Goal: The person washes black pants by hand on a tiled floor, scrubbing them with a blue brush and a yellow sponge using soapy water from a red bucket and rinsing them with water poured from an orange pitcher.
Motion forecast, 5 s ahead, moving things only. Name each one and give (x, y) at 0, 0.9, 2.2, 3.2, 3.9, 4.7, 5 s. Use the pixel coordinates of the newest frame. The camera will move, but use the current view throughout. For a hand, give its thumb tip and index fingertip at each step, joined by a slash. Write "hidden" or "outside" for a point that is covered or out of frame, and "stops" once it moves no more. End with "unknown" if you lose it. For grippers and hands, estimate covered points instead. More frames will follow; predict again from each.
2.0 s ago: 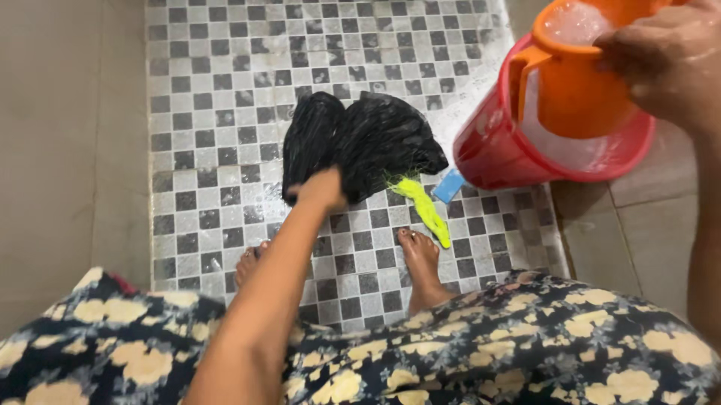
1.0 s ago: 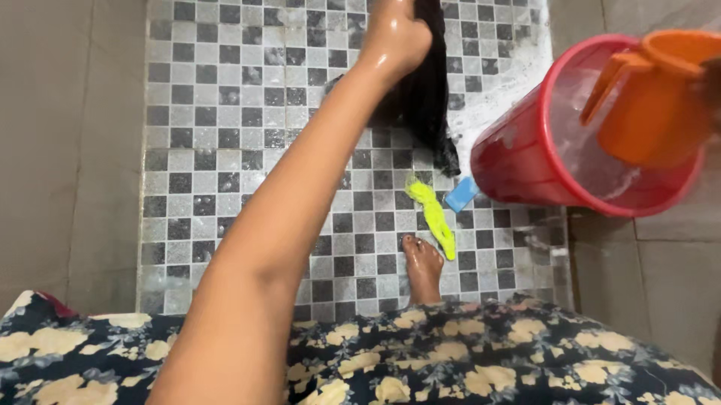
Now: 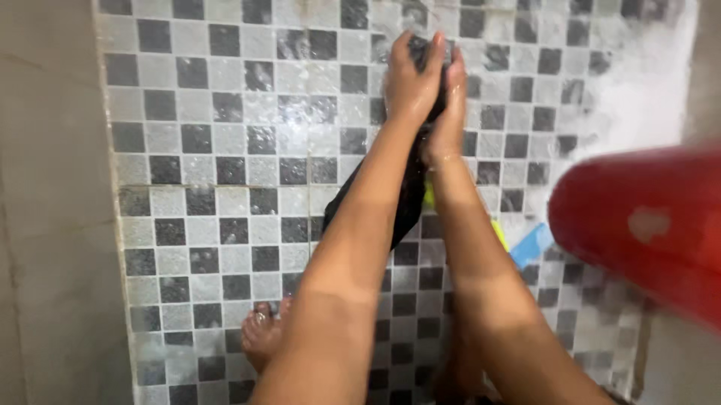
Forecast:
black pants: (408, 169) (368, 223) (362, 88) (323, 261) (367, 286) hidden hidden
left hand: (445, 51)/(405, 36) (364, 88)/(345, 107) (363, 42)/(341, 35) (347, 302)/(331, 269) (380, 250)/(367, 232) unknown
right hand: (455, 78)/(463, 58) (403, 101)/(397, 95) (395, 36)/(375, 32) (340, 289)/(336, 255) (377, 226)/(380, 226) outside unknown

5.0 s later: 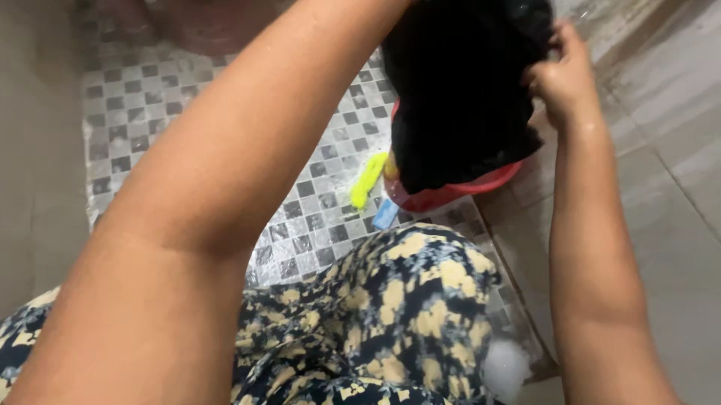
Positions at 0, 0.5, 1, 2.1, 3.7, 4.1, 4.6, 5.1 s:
black pants: (464, 92) (424, 171) (403, 192) (467, 77) (492, 124) (434, 134) (494, 133) (503, 122)
left hand: (451, 18)/outside (434, 167)/(429, 125) (419, 198)/(419, 182) (530, 6)/outside (447, 153)/(425, 130) (439, 155)/(428, 137) (473, 163)/(474, 123) (464, 169)/(447, 139)
right hand: (528, 75)/(536, 32) (456, 176)/(457, 146) (436, 194)/(437, 185) (519, 14)/outside (523, 104)/(526, 70) (437, 207)/(431, 184) (529, 114)/(545, 93) (526, 94)/(540, 75)

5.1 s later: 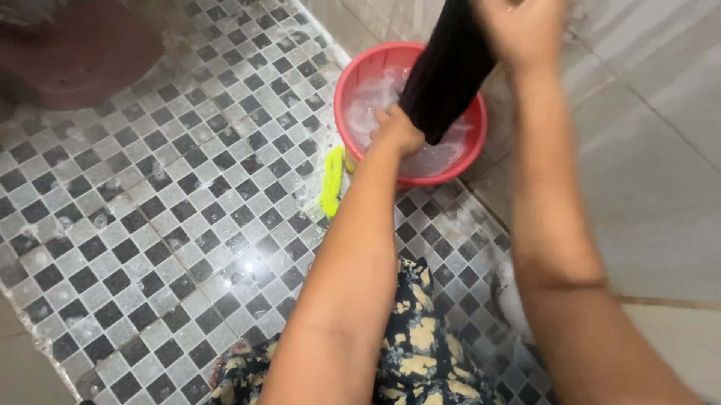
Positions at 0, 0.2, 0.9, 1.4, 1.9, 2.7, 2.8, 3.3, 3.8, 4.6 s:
black pants: (448, 70) (421, 120) (500, 65) (495, 66) (491, 80) (435, 92) (436, 88) (515, 99) hidden hidden
left hand: (420, 137)/(391, 105) (416, 132)/(399, 115) (391, 66)/(403, 95) (490, 18)/(472, 48) (490, 37)/(431, 77) (445, 131)/(440, 113) (445, 128)/(440, 111) (418, 57)/(449, 2) outside outside/(555, 378)
right hand: (468, 29)/outside (418, 125)/(418, 98) (563, 64)/(583, 43) (511, 119)/(478, 112) (494, 51)/(465, 41) (430, 64)/(445, 66) (435, 59)/(445, 58) (500, 133)/(558, 116) unknown

